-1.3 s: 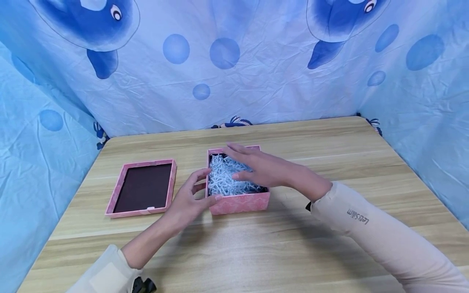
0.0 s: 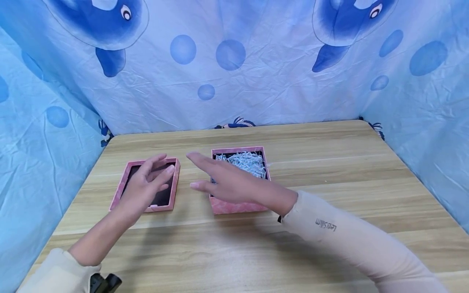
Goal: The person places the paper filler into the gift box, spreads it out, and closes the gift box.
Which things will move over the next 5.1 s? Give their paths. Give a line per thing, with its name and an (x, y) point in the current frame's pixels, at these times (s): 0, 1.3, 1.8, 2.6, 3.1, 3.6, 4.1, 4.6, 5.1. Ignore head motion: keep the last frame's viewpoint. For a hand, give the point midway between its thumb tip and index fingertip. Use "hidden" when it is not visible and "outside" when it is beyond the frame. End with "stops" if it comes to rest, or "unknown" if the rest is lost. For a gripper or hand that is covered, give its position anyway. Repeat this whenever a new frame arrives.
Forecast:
pink gift box lid with bow: (149, 184) (149, 184) (149, 184) (148, 187) (148, 188) (147, 185) (147, 180) (152, 172) (167, 161)
left hand: (162, 161) (111, 165) (113, 164) (115, 165) (116, 165) (116, 164) (111, 156) (113, 147) (127, 136)
right hand: (183, 169) (154, 186) (158, 177) (161, 177) (161, 178) (162, 173) (152, 172) (168, 162) (193, 150)

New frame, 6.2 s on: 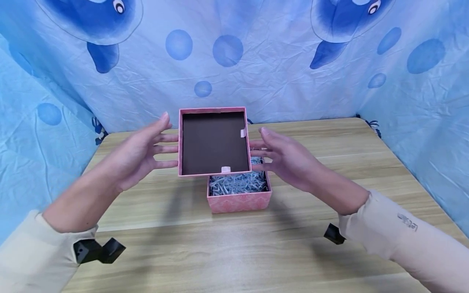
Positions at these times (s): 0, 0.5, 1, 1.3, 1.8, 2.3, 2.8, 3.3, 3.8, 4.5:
pink gift box lid with bow: (214, 142) (227, 142) (233, 140) (234, 139) (239, 129) (239, 132) (239, 136) (240, 141) (240, 143) (240, 159)
left hand: (166, 118) (179, 120) (193, 121) (198, 121) (197, 122) (194, 131) (197, 143) (198, 159) (201, 167) (204, 186)
right hand: (251, 135) (263, 132) (267, 128) (267, 126) (273, 121) (277, 127) (275, 140) (274, 154) (274, 161) (271, 178)

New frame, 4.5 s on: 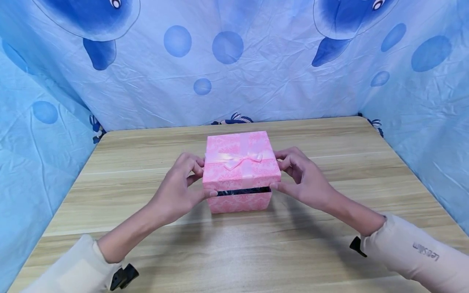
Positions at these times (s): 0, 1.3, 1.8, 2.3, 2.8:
pink gift box lid with bow: (240, 160) (236, 166) (238, 168) stops
left hand: (203, 187) (202, 197) (203, 196) (204, 200) (205, 199)
right hand: (271, 180) (266, 188) (266, 190) (265, 195) (266, 195)

